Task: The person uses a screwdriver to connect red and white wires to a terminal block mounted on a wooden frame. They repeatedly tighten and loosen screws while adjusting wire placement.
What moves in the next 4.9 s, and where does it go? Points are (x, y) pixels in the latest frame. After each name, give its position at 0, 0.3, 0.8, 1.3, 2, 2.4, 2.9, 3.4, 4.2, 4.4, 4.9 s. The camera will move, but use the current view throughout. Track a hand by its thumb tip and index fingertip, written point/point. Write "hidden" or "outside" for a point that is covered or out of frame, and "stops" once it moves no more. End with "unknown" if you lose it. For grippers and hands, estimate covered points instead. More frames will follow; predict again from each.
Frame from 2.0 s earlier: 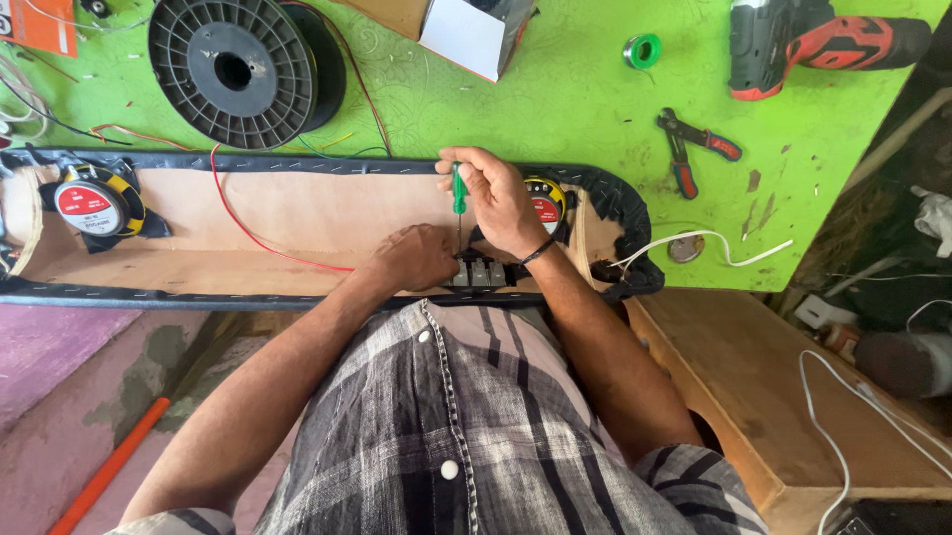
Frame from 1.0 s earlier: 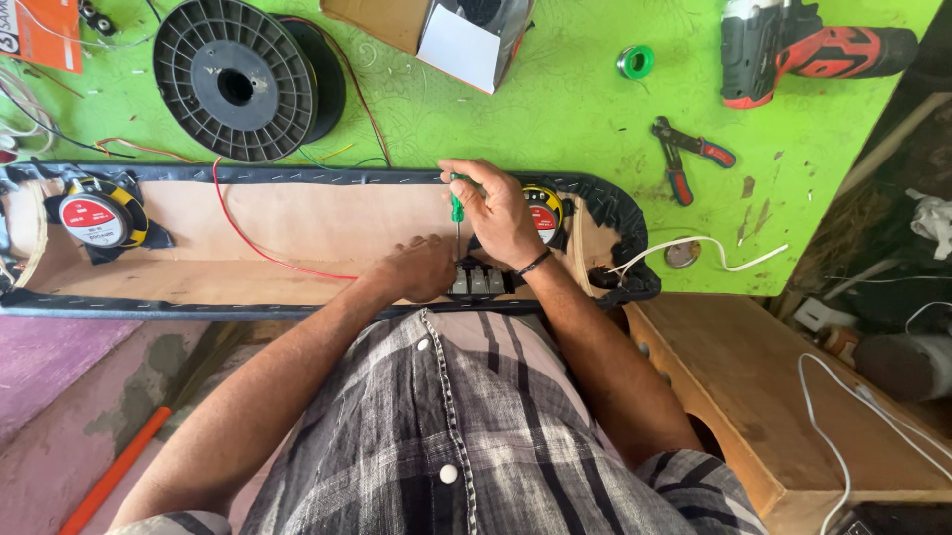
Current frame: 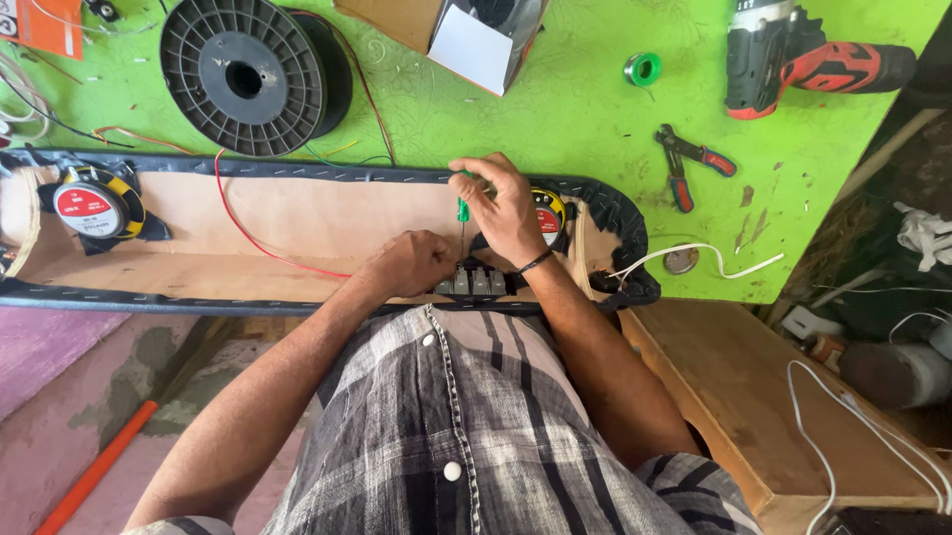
green-handled screwdriver: (464, 215) (461, 217) (463, 216) (462, 217) (466, 216) (466, 216) (465, 216) (464, 215) (495, 259) stops
short red wire: (268, 251) (267, 250) (265, 251) (268, 252) (268, 253) (269, 250) (209, 283) (254, 263) (269, 272) stops
left hand: (450, 265)/(445, 268) (450, 266)/(447, 267) (452, 275)/(444, 269) (450, 262)/(446, 254) (386, 273)/(383, 273) (383, 275)/(380, 263) (382, 265)/(378, 261) (382, 271)/(388, 275) (395, 274)/(405, 274) (401, 274)/(410, 275) (411, 271)/(419, 275)
right hand: (454, 180)/(454, 165) (460, 177)/(448, 170) (454, 181)/(451, 169) (456, 183)/(452, 168) (454, 182)/(453, 165) (455, 181)/(453, 165) (455, 181)/(452, 166) (464, 180)/(453, 165) (485, 271)/(485, 261) (493, 272)/(492, 264) (501, 276)/(497, 268)

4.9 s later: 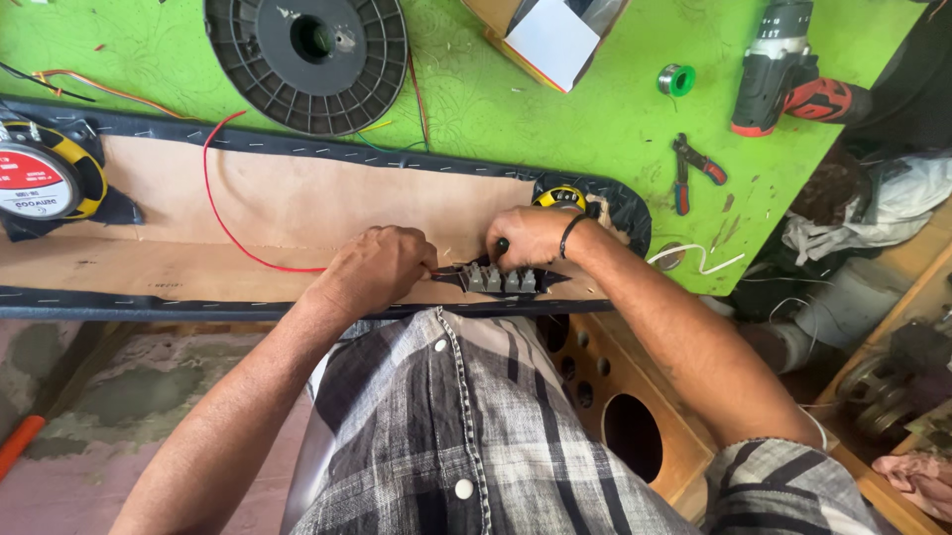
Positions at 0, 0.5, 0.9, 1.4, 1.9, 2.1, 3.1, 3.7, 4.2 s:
green-handled screwdriver: (501, 247) (524, 221) (528, 241) (569, 214) (571, 219) (576, 217) (575, 219) (554, 202) (531, 208)
short red wire: (265, 263) (271, 248) (280, 245) (271, 243) (272, 232) (280, 230) (274, 180) (263, 203) (241, 293)
left hand: (422, 264)/(428, 268) (417, 256)/(428, 261) (469, 251)/(467, 246) (415, 262)/(407, 255) (407, 253)/(407, 252) (410, 253)/(409, 251) (399, 251)/(408, 256) (399, 248)/(403, 246) (406, 249)/(404, 246)
right hand: (507, 270)/(498, 261) (513, 233)/(517, 231) (516, 251)/(515, 243) (571, 220)/(552, 197) (570, 225)/(551, 203) (566, 219)/(558, 195) (564, 220)/(555, 193) (545, 186)/(564, 156) (525, 186)/(540, 158)

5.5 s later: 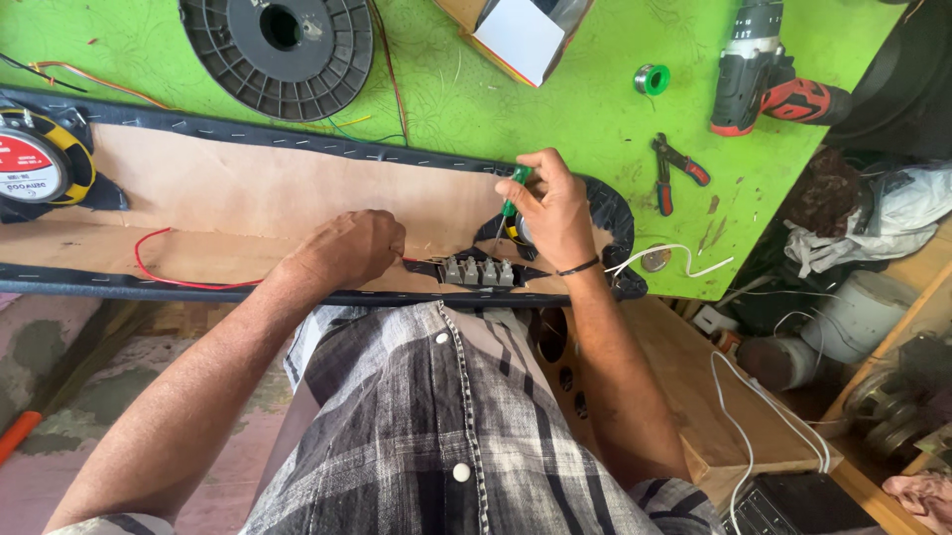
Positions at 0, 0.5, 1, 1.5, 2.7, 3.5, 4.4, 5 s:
green-handled screwdriver: (509, 207) (512, 208) (509, 206) (511, 210) (510, 206) (511, 206) (519, 208) (530, 265)
short red wire: (226, 285) (230, 287) (233, 286) (234, 286) (231, 290) (231, 289) (240, 298) (255, 300)
left hand: (393, 249)/(393, 251) (395, 250)/(396, 253) (399, 249)/(394, 253) (395, 247)/(389, 248) (396, 249)/(390, 249) (399, 251)/(394, 252) (406, 262)/(400, 256) (415, 261)/(414, 256)
right hand: (499, 184)/(521, 165) (516, 175)/(511, 164) (527, 178)/(512, 162) (525, 173)/(514, 166) (519, 179)/(512, 157) (514, 178)/(507, 160) (519, 186)/(523, 159) (518, 273)/(504, 258)

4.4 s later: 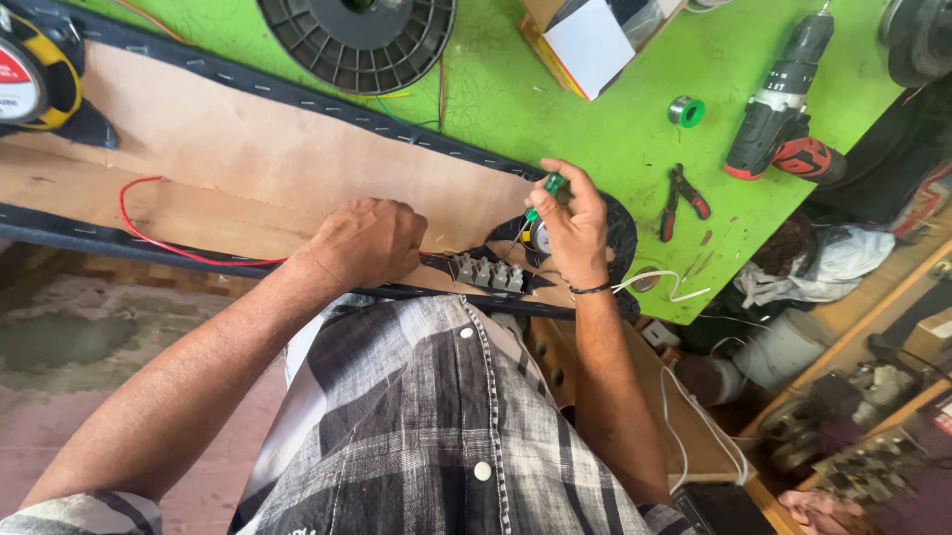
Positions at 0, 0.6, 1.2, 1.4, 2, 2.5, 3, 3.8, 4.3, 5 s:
green-handled screwdriver: (533, 213) (533, 270) (530, 264) (528, 264) (538, 252) (537, 262) (537, 275) (535, 268) (530, 262) (529, 260)
short red wire: (226, 263) (240, 266) (241, 264) (242, 264) (253, 257) (247, 262) (247, 261) stops
left hand: (410, 249)/(404, 241) (420, 249)/(417, 244) (419, 244)/(416, 245) (420, 239)/(419, 244) (435, 253)/(430, 247) (425, 246)/(430, 247) (428, 252)/(430, 248) (427, 246)/(429, 248) (429, 242)/(428, 241) (431, 238)/(426, 236)
right hand: (538, 191)/(545, 163) (521, 277)/(507, 259) (522, 272)/(505, 258) (520, 272)/(504, 261) (528, 261)/(519, 249) (532, 270)/(516, 260) (531, 279)/(515, 265) (530, 279)/(514, 265) (526, 273)/(513, 260) (525, 272)/(511, 257)

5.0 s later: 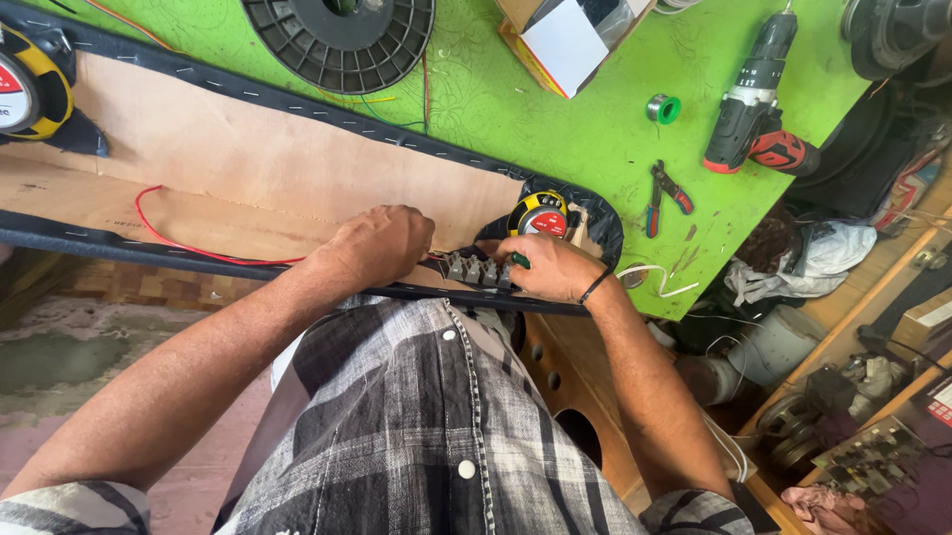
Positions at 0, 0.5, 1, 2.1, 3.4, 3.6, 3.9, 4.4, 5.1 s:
green-handled screwdriver: (519, 260) (523, 260) (528, 265) (544, 218) (533, 216) (532, 216) (533, 219) (534, 219) (529, 257)
right hand: (516, 271)/(501, 258) (519, 271)/(503, 260) (521, 273)/(507, 261) (548, 207)/(573, 176) (536, 184)/(545, 168) (551, 187)/(543, 171) (556, 184)/(545, 169) (541, 185)/(541, 176) (516, 266)/(515, 256)

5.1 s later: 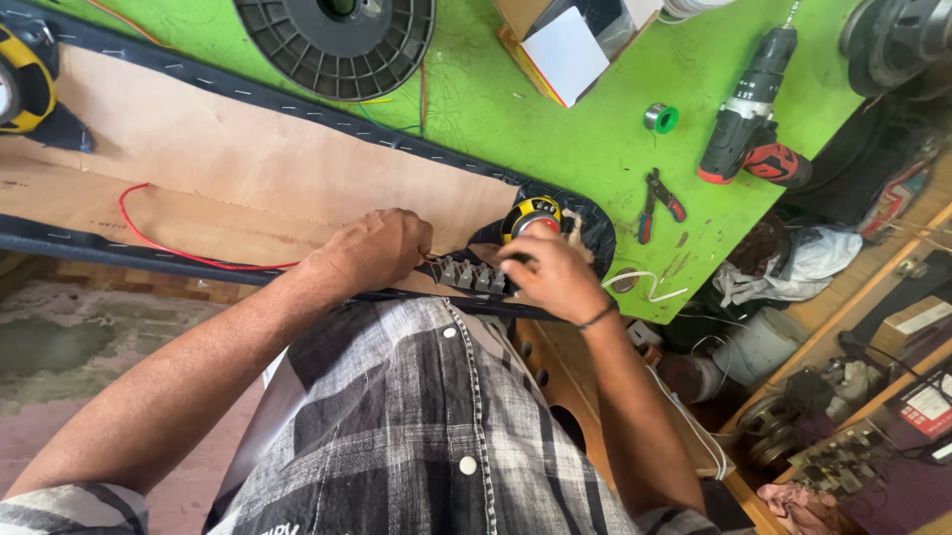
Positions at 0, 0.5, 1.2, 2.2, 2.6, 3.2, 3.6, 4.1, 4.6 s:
short red wire: (226, 265) (229, 264) (228, 263) (154, 287) (384, 369) (391, 439) (373, 404) (104, 383) (203, 158)
left hand: (417, 247)/(419, 250) (416, 245)/(408, 244) (415, 248)/(406, 238) (345, 320)/(336, 304) (344, 389)/(359, 367) (354, 456)/(350, 446) (338, 419)/(326, 421) (314, 312)/(282, 305) (347, 247)/(322, 220)
right hand: (509, 269)/(508, 259) (496, 273)/(498, 264) (501, 268)/(488, 254) (484, 347)/(521, 326) (542, 376)/(543, 388) (541, 404)/(547, 398) (536, 398)/(543, 396) (578, 229)/(565, 240) (482, 286)/(484, 268)

